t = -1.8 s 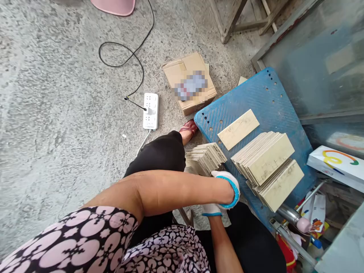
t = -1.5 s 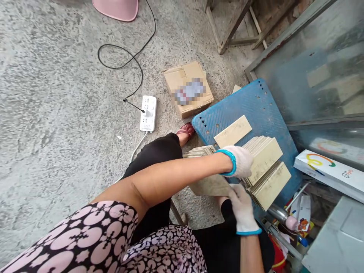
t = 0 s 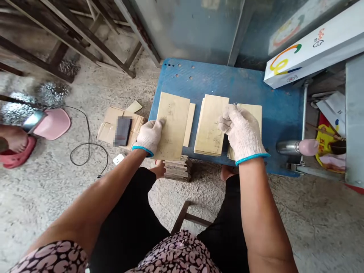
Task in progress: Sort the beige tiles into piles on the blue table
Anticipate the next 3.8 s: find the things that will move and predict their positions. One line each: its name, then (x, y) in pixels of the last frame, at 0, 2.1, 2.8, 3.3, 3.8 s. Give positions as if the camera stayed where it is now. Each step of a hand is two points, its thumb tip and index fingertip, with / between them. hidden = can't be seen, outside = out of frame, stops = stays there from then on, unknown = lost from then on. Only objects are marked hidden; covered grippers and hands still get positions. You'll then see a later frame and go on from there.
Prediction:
beige rectangular tile: (172, 127) (186, 125) stops
left hand: (162, 122)/(163, 129) (179, 188)/(178, 187) (176, 185)/(177, 184) (177, 195)/(179, 190) (169, 187)/(165, 189)
right hand: (229, 103)/(228, 112) (226, 103)/(226, 113) (229, 102)/(235, 117) (225, 103)/(228, 118) (227, 104)/(231, 120)

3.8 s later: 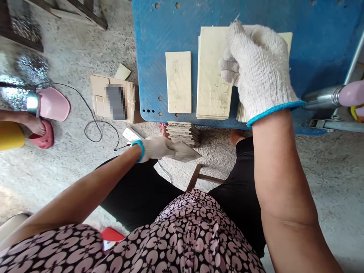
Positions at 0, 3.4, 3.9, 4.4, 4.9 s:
beige rectangular tile: (182, 152) (180, 84) stops
left hand: (174, 155)/(170, 156) (166, 87)/(164, 94) (166, 123)/(163, 126) (189, 176)/(186, 154) (188, 168)/(184, 149)

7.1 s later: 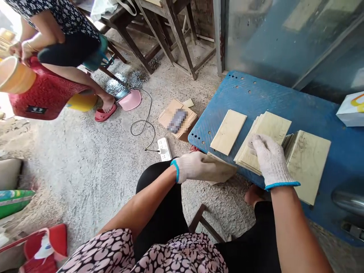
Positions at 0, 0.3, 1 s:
right hand: (254, 137)/(249, 137) (253, 131)/(249, 133) (244, 131)/(238, 136)

